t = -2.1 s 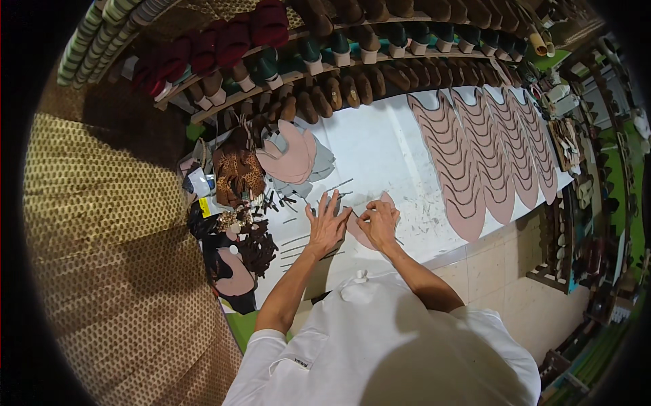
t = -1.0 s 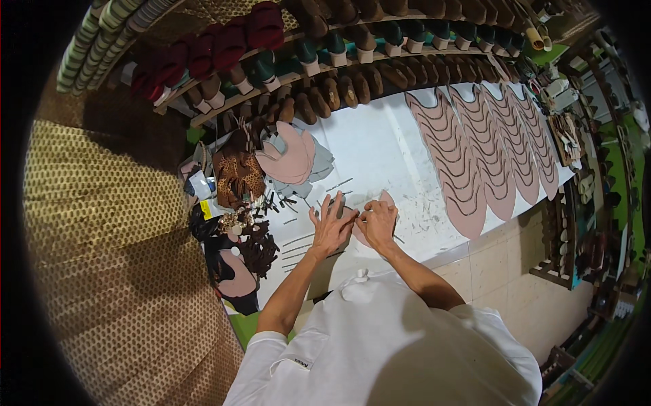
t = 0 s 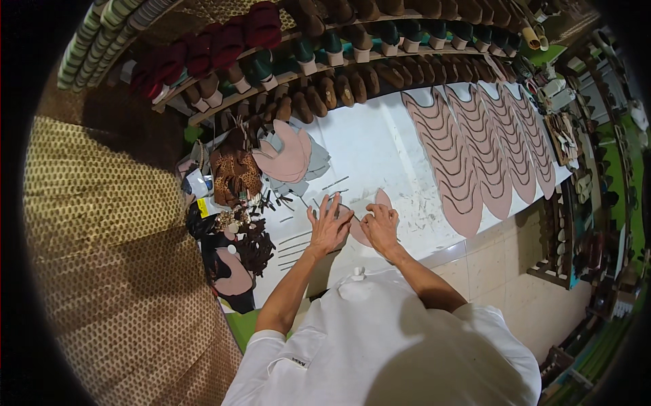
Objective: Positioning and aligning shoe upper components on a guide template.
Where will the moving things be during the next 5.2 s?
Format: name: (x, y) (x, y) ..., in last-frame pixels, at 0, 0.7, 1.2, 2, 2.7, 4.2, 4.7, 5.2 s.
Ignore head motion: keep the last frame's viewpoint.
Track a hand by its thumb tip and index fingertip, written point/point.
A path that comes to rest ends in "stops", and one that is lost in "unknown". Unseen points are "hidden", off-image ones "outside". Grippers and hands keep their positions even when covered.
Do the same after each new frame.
pink U-shaped shoe upper: (359, 233) (358, 234) (359, 234) (364, 235) (365, 235) (374, 233) stops
thin black reinforcement strip: (356, 218) (355, 218) (357, 219) (362, 222) (363, 222) (370, 219) stops
right hand: (362, 225)/(365, 222) (361, 225)/(364, 224) (362, 225)/(364, 223) (369, 230)/(372, 226) (371, 225)/(374, 223) (382, 231)/(386, 224) (387, 219)/(388, 216) (384, 214)/(386, 211)

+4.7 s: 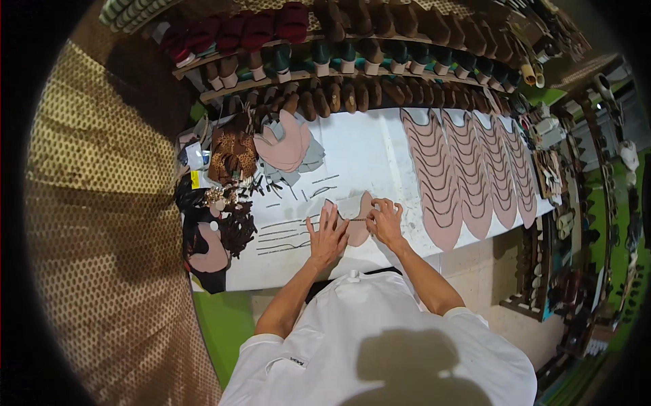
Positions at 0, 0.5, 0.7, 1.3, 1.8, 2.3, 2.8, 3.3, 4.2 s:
pink U-shaped shoe upper: (356, 232) (358, 231) (358, 231) (360, 230) (361, 229) (363, 228) stops
left hand: (347, 235)/(347, 220) (346, 238)/(347, 220) (345, 239)/(348, 219) (348, 239)/(353, 219) (351, 236)/(355, 219) (355, 233)/(358, 217) stops
right hand: (370, 222)/(371, 219) (367, 216)/(369, 214) (367, 216)/(369, 215) (366, 214)/(368, 214) (366, 214)/(366, 212) (363, 210)/(365, 210) (363, 209)/(364, 207) (367, 216)/(370, 212) (363, 203)/(365, 200)

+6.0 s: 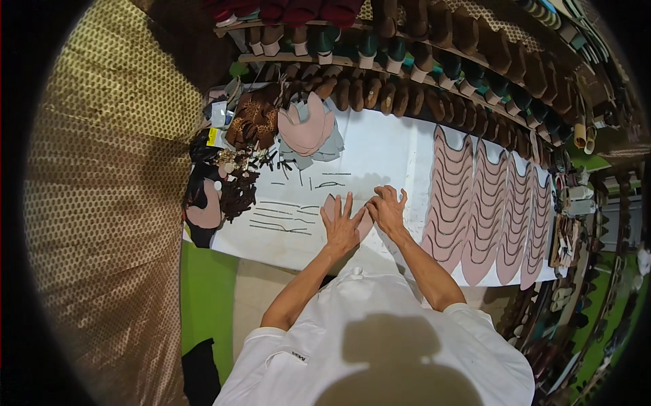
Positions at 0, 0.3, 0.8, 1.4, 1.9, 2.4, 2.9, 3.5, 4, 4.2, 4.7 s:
right hand: (370, 205)/(372, 203) (369, 203)/(373, 203) (370, 204)/(375, 204) (371, 201)/(376, 200) (377, 197)/(388, 190) (377, 204)/(379, 200) (375, 202)/(378, 200) (375, 202)/(378, 202) (376, 201)/(377, 201) (376, 200)/(379, 201) (376, 199)/(376, 195)

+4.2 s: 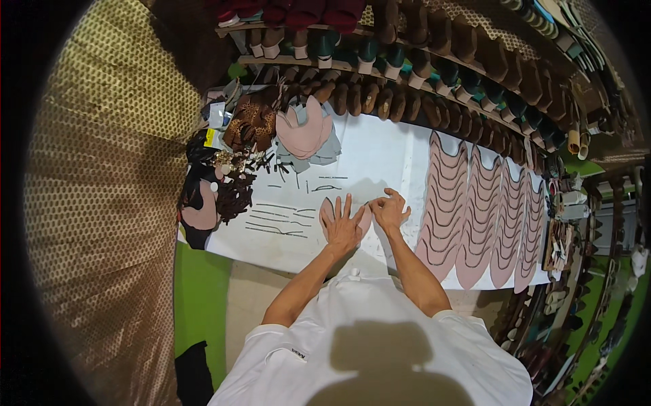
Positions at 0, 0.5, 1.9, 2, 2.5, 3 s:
pink U-shaped shoe upper: (363, 223) (363, 222) (342, 238) (339, 237) (331, 231) (341, 232)
thin black reinforcement strip: (363, 206) (363, 204) (340, 222) (337, 221) (334, 214) (343, 222)
left hand: (355, 228)/(363, 205) (355, 228)/(363, 206) (336, 238)/(334, 218) (334, 237)/(332, 217) (326, 220)/(325, 196) (327, 217)/(324, 211)
right hand: (371, 203)/(373, 205) (371, 202)/(371, 199) (353, 233)/(346, 220) (350, 235)/(341, 221) (341, 232)/(337, 217) (363, 225)/(371, 222)

